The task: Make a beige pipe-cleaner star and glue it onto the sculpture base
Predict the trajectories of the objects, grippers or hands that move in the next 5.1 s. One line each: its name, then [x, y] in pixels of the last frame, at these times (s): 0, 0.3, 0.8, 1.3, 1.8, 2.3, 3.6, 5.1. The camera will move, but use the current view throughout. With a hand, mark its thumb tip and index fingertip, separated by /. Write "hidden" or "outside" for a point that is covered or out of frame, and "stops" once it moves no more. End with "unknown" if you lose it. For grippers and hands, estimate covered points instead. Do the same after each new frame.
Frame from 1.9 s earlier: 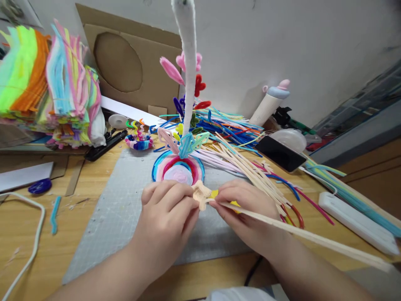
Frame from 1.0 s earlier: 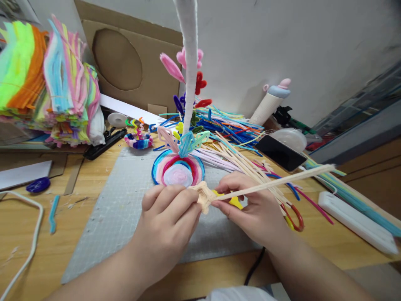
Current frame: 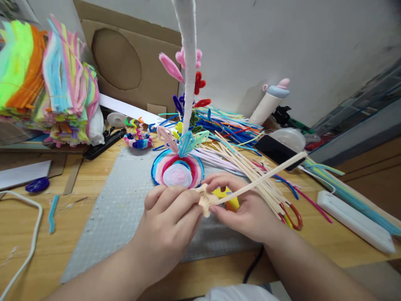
beige pipe-cleaner star: [205, 200] [205, 199] [207, 200] [205, 195] [207, 192] [212, 209] [212, 223] [202, 195]
red and yellow handled scissors: [288, 213] [288, 213] [288, 213] [288, 213] [288, 213] [288, 213] [288, 213] [316, 200]
left hand: [200, 209]/[203, 214] [200, 207]/[203, 213] [202, 208]/[206, 215] [198, 202]/[201, 205] [194, 199]/[197, 189] [201, 206]/[202, 195] [215, 233]/[219, 200] [201, 205]/[202, 186]
right hand: [212, 207]/[208, 194] [210, 207]/[207, 193] [209, 208]/[209, 190] [214, 200]/[207, 184] [210, 204]/[212, 192] [222, 202]/[212, 199] [220, 215]/[199, 213] [331, 204]/[338, 211]

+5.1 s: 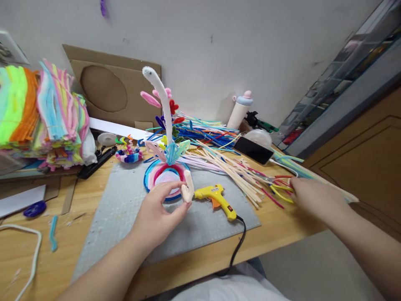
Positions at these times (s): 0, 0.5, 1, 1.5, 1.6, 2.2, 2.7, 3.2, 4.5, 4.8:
beige pipe-cleaner star: [187, 193] [185, 194] [181, 195] [189, 204] [188, 204] [188, 207] [188, 206] [199, 194] [190, 196] [188, 200]
red and yellow handled scissors: [279, 185] [288, 175] [248, 206] [223, 205] [222, 206] [222, 209] [222, 208] [235, 201] [246, 181] [246, 181]
long beige pipe-cleaner offcut: hidden hidden hidden hidden hidden hidden hidden [249, 172] [218, 157] [218, 157]
left hand: [187, 200]/[186, 186] [186, 200]/[187, 188] [179, 199]/[183, 186] [187, 213]/[192, 193] [188, 214]/[192, 193] [187, 217]/[193, 197] [187, 217]/[193, 197] [205, 201]/[208, 194] [192, 200]/[198, 182] [184, 206]/[182, 181]
right hand: [291, 186]/[295, 190] [289, 180]/[285, 184] [237, 216]/[243, 199] [215, 212]/[223, 200] [213, 215]/[222, 201] [210, 218]/[223, 207] [213, 210]/[224, 205] [224, 202]/[238, 200] [199, 194]/[186, 194] [192, 202]/[182, 205]

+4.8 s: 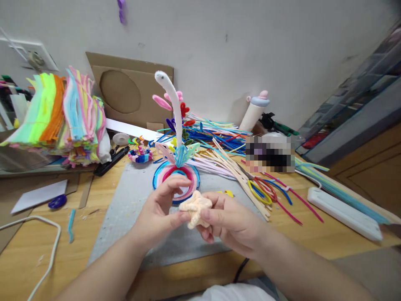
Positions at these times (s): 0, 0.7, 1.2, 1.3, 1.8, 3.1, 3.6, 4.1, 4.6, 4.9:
beige pipe-cleaner star: [196, 208] [195, 205] [197, 206] [198, 205] [201, 214] [108, 188] [27, 182] [105, 184] [196, 186] [200, 195]
left hand: [191, 215]/[191, 187] [185, 209]/[184, 208] [190, 210]/[185, 212] [190, 209]/[184, 208] [194, 215]/[189, 213] [97, 193]/[89, 191] [4, 188]/outside [94, 188]/[85, 185] [190, 183]/[184, 182] [191, 193]/[185, 192]
right hand: [201, 212]/[190, 212] [198, 210]/[191, 211] [197, 214]/[192, 212] [197, 216]/[194, 213] [200, 194]/[202, 202] outside [81, 237]/[71, 218] [164, 218]/[154, 195] [227, 176]/[229, 164] [243, 160]/[250, 143]

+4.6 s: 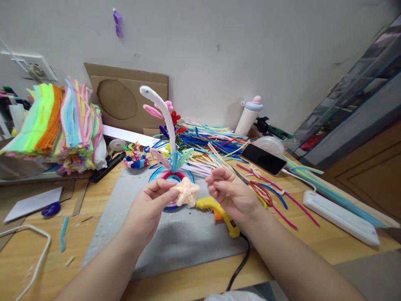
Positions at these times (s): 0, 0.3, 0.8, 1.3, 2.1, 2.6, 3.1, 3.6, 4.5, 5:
beige pipe-cleaner star: [186, 192] [190, 202] [196, 205] [195, 209] [189, 198] [193, 203] [193, 209] [193, 206] [194, 211] [198, 211]
left hand: [179, 190]/[174, 188] [181, 200]/[176, 198] [186, 208]/[184, 205] [190, 214]/[187, 218] [184, 198]/[184, 195] [192, 205]/[189, 207] [191, 208]/[189, 200] [187, 209]/[183, 204] [191, 215]/[183, 220] [191, 214]/[190, 207]
right hand: [217, 182]/[219, 171] [234, 165]/[241, 149] [201, 198]/[192, 207] [201, 204]/[190, 211] [201, 195]/[194, 193] [196, 202]/[193, 199] [198, 200]/[194, 208] [201, 209]/[192, 201] [198, 211]/[190, 213] [202, 204]/[195, 210]

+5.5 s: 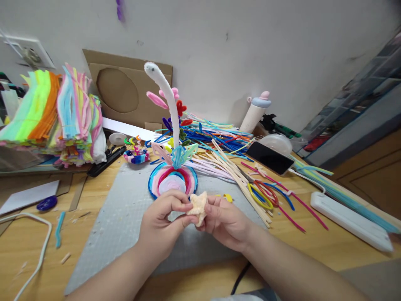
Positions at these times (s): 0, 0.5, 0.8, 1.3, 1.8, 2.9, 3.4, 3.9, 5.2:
beige pipe-cleaner star: [199, 207] [198, 208] [200, 212] [196, 203] [197, 212] [199, 201] [203, 213] [206, 215] [206, 210]
left hand: [197, 216]/[192, 216] [195, 216]/[190, 221] [194, 202]/[192, 204] [196, 204]/[199, 206] [195, 201]/[193, 207] [190, 199]/[191, 201] [195, 217]/[193, 216] [200, 222]/[197, 219] [200, 220]/[197, 215]
right hand: [204, 206]/[196, 209] [204, 205]/[195, 210] [201, 207]/[197, 212] [200, 205]/[196, 208] [199, 205]/[196, 213] [204, 196]/[197, 205] [205, 216]/[197, 214] [203, 217]/[203, 219] [197, 221]/[200, 216]

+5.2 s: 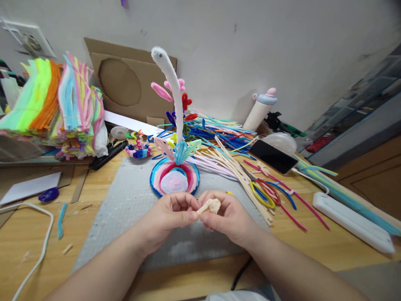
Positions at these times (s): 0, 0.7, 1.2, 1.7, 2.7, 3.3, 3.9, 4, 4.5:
beige pipe-cleaner star: [210, 207] [206, 209] [207, 209] [212, 215] [214, 224] [213, 224] [212, 218] stops
left hand: [204, 216]/[200, 211] [199, 206]/[195, 209] [203, 213]/[203, 211] [196, 217]/[203, 222] [205, 226]/[201, 225] [208, 228]/[198, 229] [205, 222]/[197, 221] stops
right hand: [200, 217]/[203, 212] [210, 204]/[203, 208] [204, 212]/[200, 210] [207, 220]/[205, 218] [207, 229]/[204, 224] [206, 232]/[202, 229] [207, 224]/[203, 221] stops

